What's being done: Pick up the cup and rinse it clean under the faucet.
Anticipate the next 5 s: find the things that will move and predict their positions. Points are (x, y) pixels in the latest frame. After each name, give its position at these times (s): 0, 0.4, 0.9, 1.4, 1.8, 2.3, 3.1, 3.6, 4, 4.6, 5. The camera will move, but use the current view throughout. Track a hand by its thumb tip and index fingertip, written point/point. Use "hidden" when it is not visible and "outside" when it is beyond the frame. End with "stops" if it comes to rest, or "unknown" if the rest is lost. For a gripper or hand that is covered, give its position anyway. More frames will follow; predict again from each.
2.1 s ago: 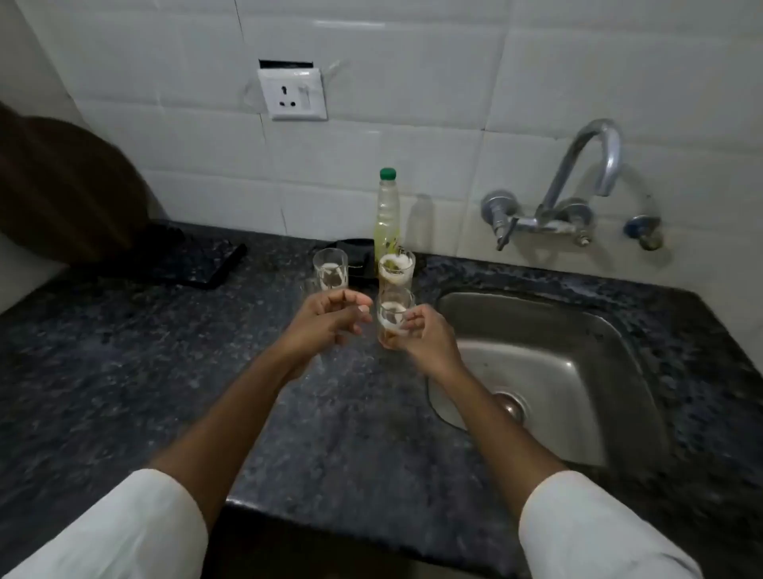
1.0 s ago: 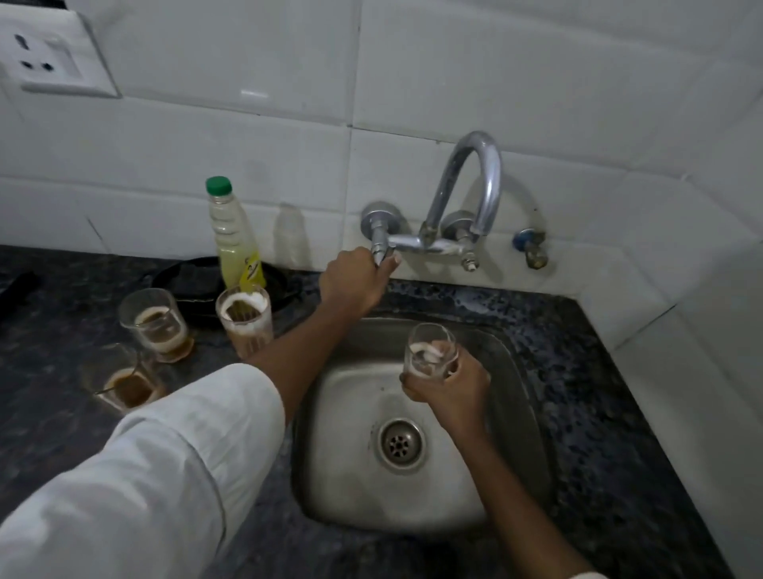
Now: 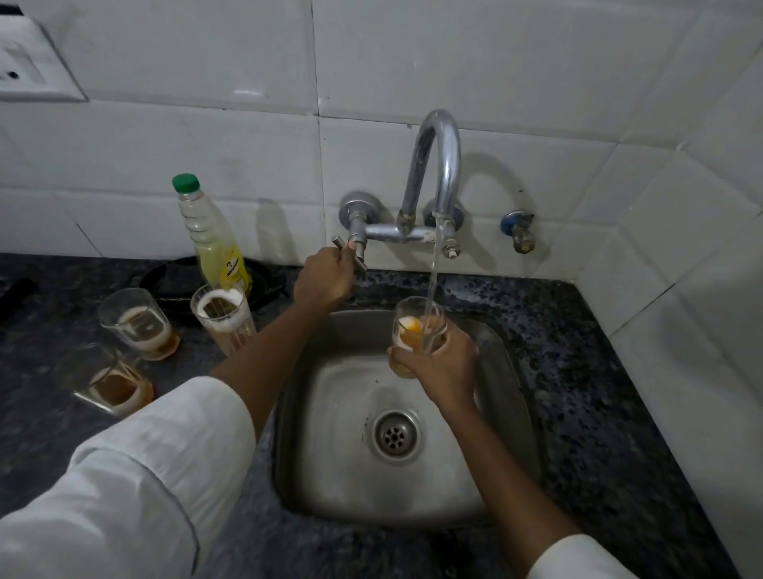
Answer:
clear drinking glass: (415, 334) (408, 335) (405, 325) (410, 333) (411, 351) (412, 355) (397, 353) (401, 359) (412, 359) (403, 342) (413, 323)
left hand: (350, 239)/(350, 270) (389, 329)/(421, 335) (384, 318)/(409, 328) (391, 318)/(412, 330) (401, 329)/(412, 347) (399, 349)/(417, 360) (420, 345)/(385, 333) (415, 347)/(382, 322) (397, 343)/(410, 355) (391, 335)/(412, 345) (396, 319)/(421, 328)
right hand: (389, 351)/(415, 330) (377, 349)/(405, 328) (403, 327)/(395, 331) (394, 356)/(388, 354) (401, 378)/(389, 362) (392, 366)/(387, 368) (413, 374)/(407, 356) (422, 362)/(405, 357) (397, 393)/(381, 378) (389, 354)/(378, 364) (393, 339)/(394, 346)

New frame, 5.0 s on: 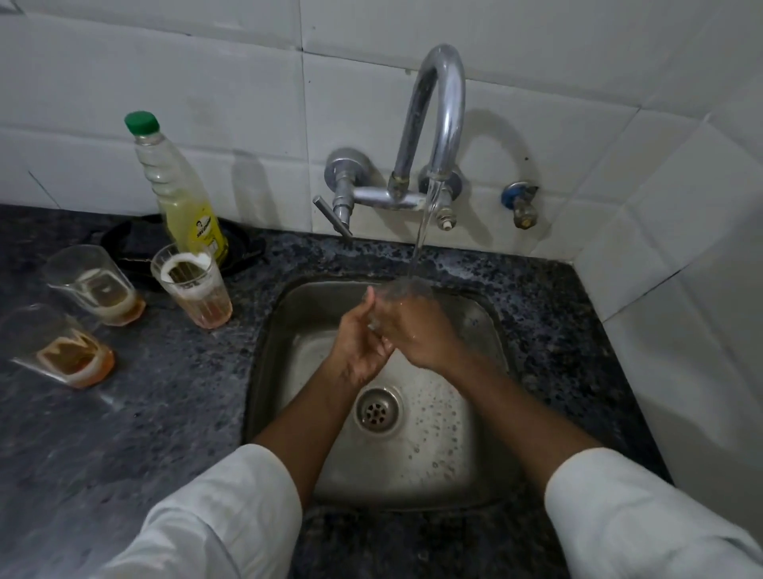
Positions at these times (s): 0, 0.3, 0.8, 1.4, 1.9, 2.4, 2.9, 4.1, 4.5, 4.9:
clear drinking glass: (399, 298) (387, 295) (393, 307) (386, 310) (376, 291) (387, 305) (398, 303) (404, 298) stops
left hand: (382, 294)/(409, 305) (374, 287)/(401, 296) (380, 286)/(401, 301) (378, 290)/(395, 305) (379, 290)/(395, 295) (383, 292)/(394, 306) (418, 325)/(392, 286) (428, 328)/(414, 292) (425, 329)/(407, 293) (425, 334)/(413, 299)
right hand: (376, 315)/(378, 322) (375, 301)/(368, 317) (384, 318)/(394, 326) (381, 331)/(384, 337) (375, 289)/(367, 304) (381, 338)/(376, 337) (412, 297)/(389, 299) (406, 269)/(398, 283) (399, 275)/(400, 289) (404, 270)/(413, 288)

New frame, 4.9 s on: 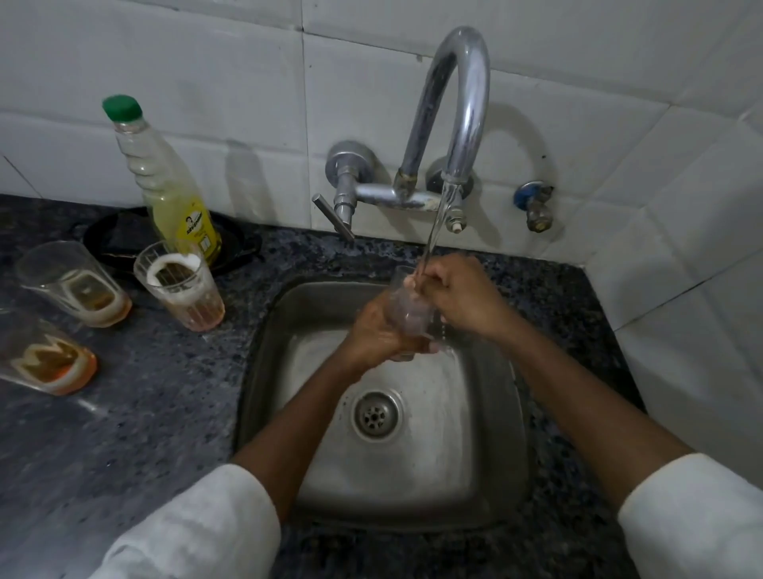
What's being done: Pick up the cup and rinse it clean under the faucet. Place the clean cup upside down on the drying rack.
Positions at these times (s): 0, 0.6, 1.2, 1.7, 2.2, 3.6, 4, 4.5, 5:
clear drinking glass: (411, 310) (398, 314) (406, 321) (346, 320) (272, 333) outside outside outside outside
left hand: (431, 345)/(418, 306) (419, 354)/(419, 322) (401, 358)/(386, 303) (367, 340)/(353, 281) (326, 345)/(300, 283) (44, 402)/(73, 371) outside outside outside
right hand: (410, 276)/(420, 295) (404, 280)/(410, 300) (430, 286)/(429, 309) (391, 302)/(384, 297) (340, 185)/(344, 228) (168, 437)/(195, 361) outside outside outside

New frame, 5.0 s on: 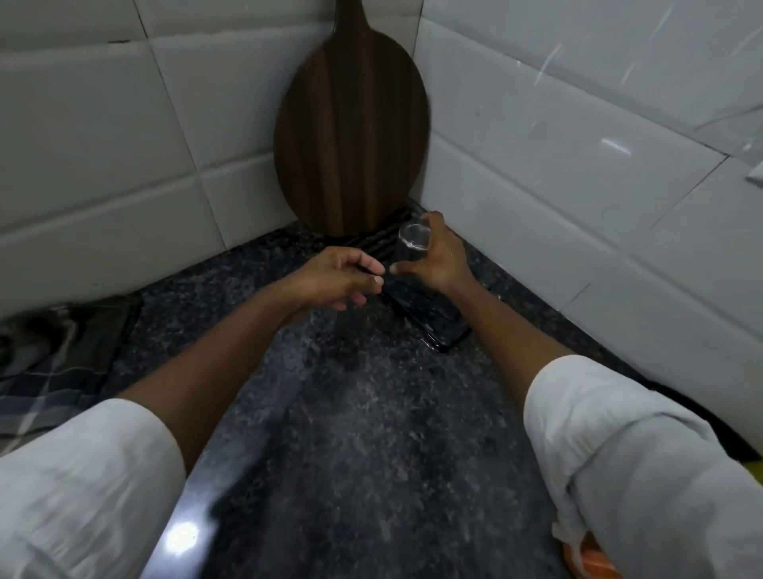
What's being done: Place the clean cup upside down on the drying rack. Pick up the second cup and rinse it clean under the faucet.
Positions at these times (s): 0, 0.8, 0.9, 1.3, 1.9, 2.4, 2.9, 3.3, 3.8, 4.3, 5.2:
clear drinking glass: (409, 251) (545, 388) (545, 388) (545, 388) hidden hidden hidden hidden hidden hidden hidden
clear drinking glass: (590, 558) (590, 558) (590, 558) (623, 530) outside outside outside outside outside outside outside
left hand: (382, 279)/(384, 272) outside outside (675, 538)/(663, 513) outside outside outside outside outside outside outside
right hand: (388, 269)/(420, 226) outside outside outside/(636, 535) outside outside outside outside outside outside outside

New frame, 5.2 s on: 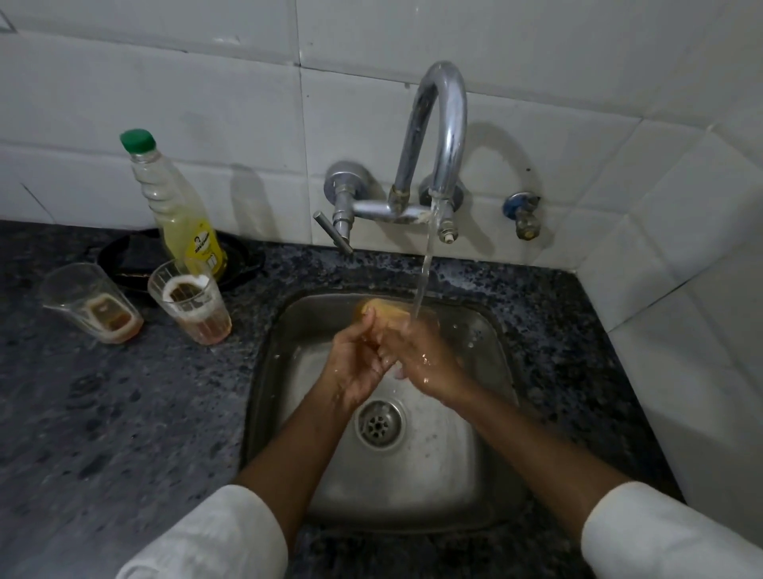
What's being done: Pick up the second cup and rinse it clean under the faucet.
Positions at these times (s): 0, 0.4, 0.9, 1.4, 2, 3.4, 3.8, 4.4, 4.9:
clear drinking glass: (396, 320) (397, 331) (391, 326) (387, 326) (394, 333) (396, 345) (403, 343) (413, 330) (387, 365)
left hand: (383, 307)/(403, 319) (387, 311)/(404, 327) (385, 320)/(398, 320) (401, 324)/(379, 305) (392, 311)/(389, 316) (390, 322)/(404, 337) (390, 326)/(410, 344) (434, 348)/(411, 305) (406, 381)/(413, 362)
right hand: (384, 328)/(378, 330) (387, 360)/(383, 352) (381, 334)/(369, 331) (405, 342)/(395, 328) (403, 340)/(395, 335) (395, 370)/(398, 369) (392, 366)/(393, 368) (421, 343)/(396, 338) (390, 318)/(399, 344)

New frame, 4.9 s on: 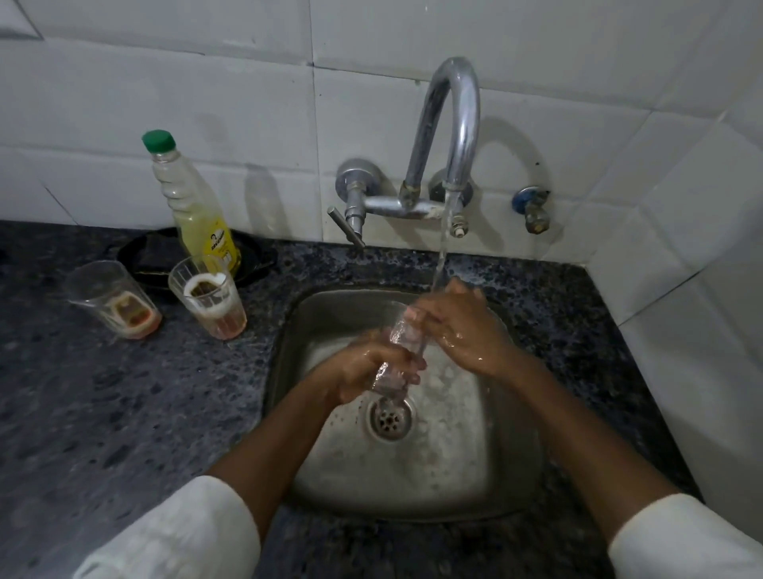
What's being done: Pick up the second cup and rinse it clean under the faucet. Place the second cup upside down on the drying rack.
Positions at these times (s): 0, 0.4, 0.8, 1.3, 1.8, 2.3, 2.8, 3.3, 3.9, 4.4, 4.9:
clear drinking glass: (401, 356) (409, 363) (412, 347) (425, 338) (423, 321) (418, 334) (415, 309) (355, 340) (317, 327) (335, 351) (173, 368)
left hand: (420, 370)/(426, 352) (413, 385)/(436, 357) (429, 376)/(439, 340) (443, 371)/(440, 342) (450, 356)/(426, 316) (436, 368)/(437, 332) (428, 329)/(419, 288) (383, 355)/(358, 303) (347, 340)/(318, 287) (373, 341)/(345, 303) (64, 382)/(84, 354)
right hand: (404, 309)/(412, 335) (406, 327)/(418, 353) (419, 309)/(420, 334) (427, 300)/(436, 326) (420, 286)/(430, 314) (412, 295)/(421, 319) (425, 306)/(421, 321) (392, 284)/(387, 288) (348, 209)/(352, 248) (314, 359)/(336, 317) (141, 386)/(175, 327)

